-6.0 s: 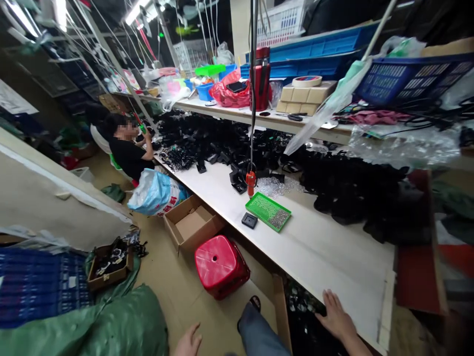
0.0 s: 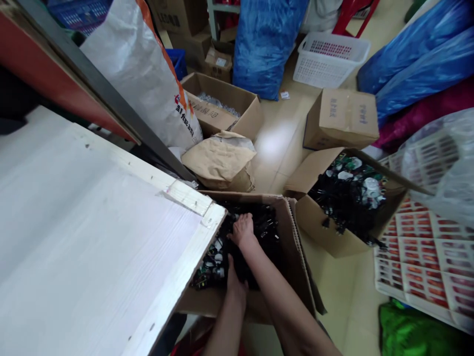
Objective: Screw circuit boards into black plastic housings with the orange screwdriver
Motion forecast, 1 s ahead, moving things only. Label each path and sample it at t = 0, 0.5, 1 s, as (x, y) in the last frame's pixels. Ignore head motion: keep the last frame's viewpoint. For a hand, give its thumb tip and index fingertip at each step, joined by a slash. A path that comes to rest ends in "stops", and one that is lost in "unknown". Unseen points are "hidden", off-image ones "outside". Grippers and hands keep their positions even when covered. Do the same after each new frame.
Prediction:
bundle of circuit boards with black power cords: (241, 255) (237, 264) (234, 270)
right hand: (223, 232)/(237, 223) (225, 267)/(229, 255) (229, 243)/(240, 237)

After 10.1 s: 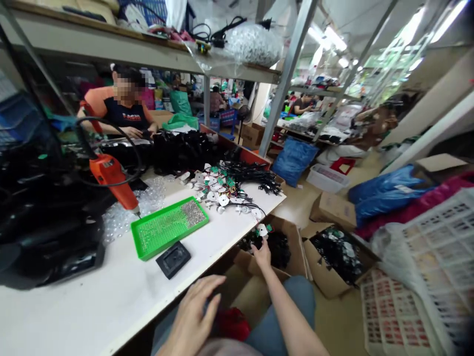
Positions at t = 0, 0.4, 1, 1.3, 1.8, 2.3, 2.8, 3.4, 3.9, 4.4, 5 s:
white LED circuit board with driver and power cord: (261, 232) (256, 227) (254, 198) (248, 197) (251, 221) (247, 227) (221, 225) (220, 230) (206, 237) (212, 239) (213, 231)
left hand: (216, 295)/(223, 281) (244, 231)/(248, 229) (247, 206)/(249, 192) (243, 204)/(243, 202) (233, 194)/(235, 195) (236, 236)/(248, 228) (220, 212)/(222, 208) (209, 230)/(213, 230) (202, 240)/(203, 241) (206, 246)/(209, 239) (211, 233)/(212, 236)
right hand: (254, 242)/(261, 236) (256, 228)/(256, 230) (264, 187)/(262, 195) (267, 183)/(264, 190) (260, 225)/(254, 233) (259, 230)/(257, 243) (240, 170)/(233, 171) (244, 227)/(233, 217) (196, 202)/(194, 200) unknown

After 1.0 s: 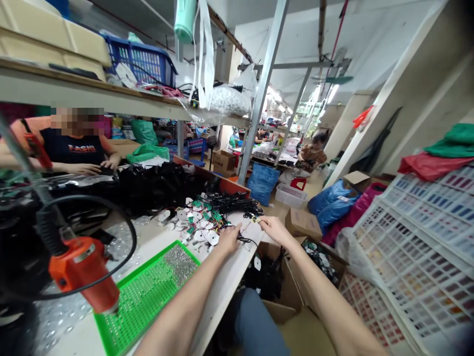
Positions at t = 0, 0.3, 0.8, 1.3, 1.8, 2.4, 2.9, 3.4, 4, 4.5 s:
white LED circuit board with driver and power cord: (249, 231) (241, 231) (250, 258) (249, 267) (231, 276) (220, 278) (203, 292) (209, 291) (213, 283) outside
clear plastic lens plate: hidden hidden hidden hidden hidden hidden hidden hidden (173, 239) (199, 303)
left hand: (242, 241)/(240, 225) (237, 240)/(235, 236) (224, 230)/(225, 230) (238, 281)/(248, 267) (226, 258)/(222, 251) (211, 284)/(214, 280) (200, 298)/(200, 298) (203, 304)/(205, 293) (212, 286)/(213, 289) (181, 346)/(188, 353)
right hand: (259, 221)/(258, 229) (260, 215)/(258, 223) (264, 263)/(259, 274) (266, 270)/(267, 285) (241, 209)/(233, 211) (242, 267)/(229, 257) (187, 247)/(182, 246) unknown

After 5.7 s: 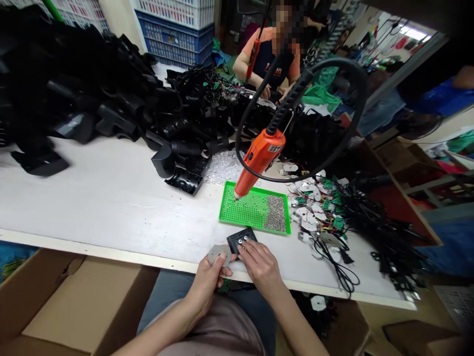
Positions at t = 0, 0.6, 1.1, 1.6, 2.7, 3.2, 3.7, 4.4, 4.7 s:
white LED circuit board with driver and power cord: (219, 256) (219, 257) (264, 258) (278, 238) (262, 244) (251, 258) (245, 248) stops
left hand: (230, 251)/(230, 249) (231, 254)/(231, 254) (291, 269)/(284, 262) unknown
right hand: (243, 256)/(237, 247) (246, 271)/(239, 256) (258, 308)/(252, 311) (403, 268)/(386, 254) (257, 256)/(271, 235) (256, 267)/(256, 247) (257, 252)/(250, 240) (251, 256)/(244, 246) (250, 255)/(243, 244)

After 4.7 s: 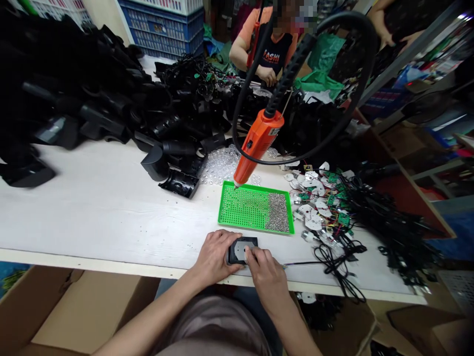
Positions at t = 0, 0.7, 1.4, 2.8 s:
left hand: (240, 266)/(242, 236) (238, 246)/(241, 235) (239, 243)/(240, 234) (238, 241)/(240, 234)
right hand: (252, 260)/(245, 248) (244, 259)/(244, 244) (294, 272)/(290, 263) (255, 251)/(240, 247)

